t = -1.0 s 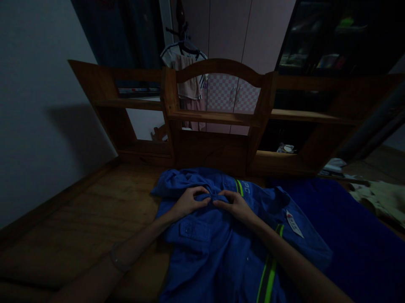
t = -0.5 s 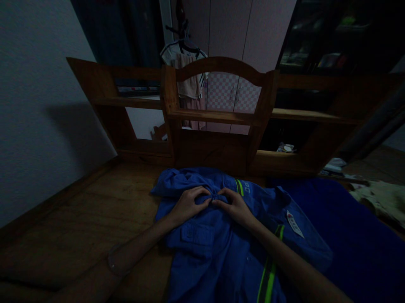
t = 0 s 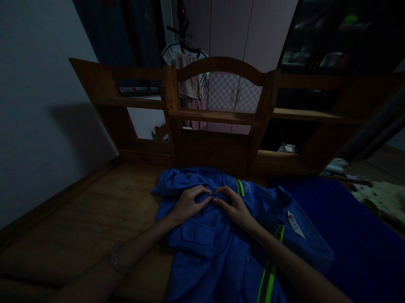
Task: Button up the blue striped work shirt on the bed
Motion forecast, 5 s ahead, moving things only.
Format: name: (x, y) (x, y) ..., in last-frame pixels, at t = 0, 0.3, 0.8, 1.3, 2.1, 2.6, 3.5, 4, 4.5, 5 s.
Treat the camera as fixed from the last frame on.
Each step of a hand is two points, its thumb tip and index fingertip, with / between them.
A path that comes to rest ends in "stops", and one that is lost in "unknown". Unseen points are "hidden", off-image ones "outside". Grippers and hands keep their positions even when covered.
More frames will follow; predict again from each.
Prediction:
blue work shirt with thin reflective stripe: (237, 236) (238, 236) (239, 234) (244, 233) stops
left hand: (211, 198)/(214, 195) (212, 199)/(215, 196) (201, 184)/(198, 188) (213, 195)/(212, 190) (215, 200)/(215, 200) (216, 204)/(216, 200) stops
right hand: (216, 199)/(215, 194) (219, 198)/(216, 194) (233, 188)/(231, 187) (231, 194)/(229, 175) (221, 205)/(220, 200) (220, 204)/(220, 204) (219, 202)/(217, 198) (219, 201)/(217, 199) (218, 200)/(213, 198) (219, 198)/(213, 197)

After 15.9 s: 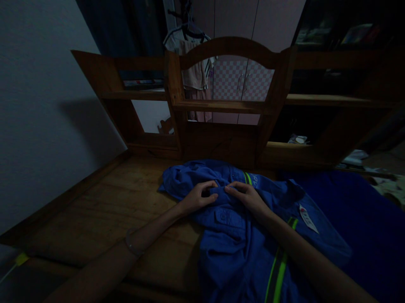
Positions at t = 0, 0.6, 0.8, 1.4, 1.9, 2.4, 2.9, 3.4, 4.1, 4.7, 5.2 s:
blue work shirt with thin reflective stripe: (252, 230) (252, 229) (253, 229) (253, 230) (253, 230) (252, 230) (253, 230) (252, 229) (253, 229) (251, 234) (208, 287)
left hand: (220, 196)/(219, 195) (220, 197)/(220, 195) (220, 196)/(220, 196) (219, 194)/(220, 194) (220, 197)/(219, 197) (220, 197)/(219, 197) (219, 196)/(219, 196) (219, 194)/(219, 194) (220, 196)/(220, 195) (223, 199)/(225, 194) (51, 136)/(69, 135)
right hand: (228, 189)/(225, 190) (228, 189)/(226, 191) (228, 189)/(225, 191) (227, 189)/(225, 191) (227, 189)/(225, 192) (227, 189)/(225, 192) (227, 189)/(225, 192) (226, 190)/(224, 192) (227, 190)/(225, 192) (229, 185)/(226, 188) (252, 186)/(245, 177)

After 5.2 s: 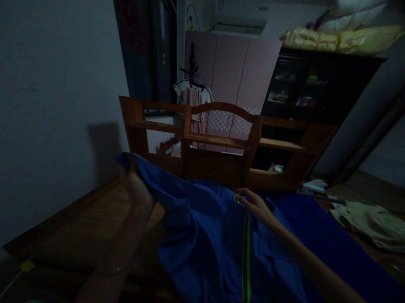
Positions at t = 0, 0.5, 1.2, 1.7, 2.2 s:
blue work shirt with thin reflective stripe: (218, 240) (181, 258) (164, 186) (144, 183) (133, 190)
dark blue work jacket with wide reflective bands: (320, 244) (320, 244) (320, 244) (320, 244) (324, 255)
left hand: (135, 159)/(137, 158) (59, 182)/(78, 179) unknown
right hand: (239, 197)/(234, 192) (220, 243)/(214, 216) (149, 112)/(168, 113) (252, 207)/(248, 209) (266, 225)/(269, 213)

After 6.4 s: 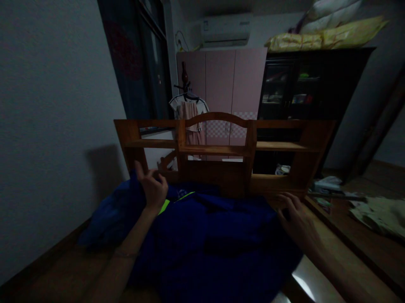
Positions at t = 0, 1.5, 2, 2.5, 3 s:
dark blue work jacket with wide reflective bands: (206, 240) (213, 245) stops
left hand: (165, 177)/(161, 168) (211, 210)/(213, 209) stops
right hand: (279, 208)/(276, 195) (259, 213)/(256, 212) stops

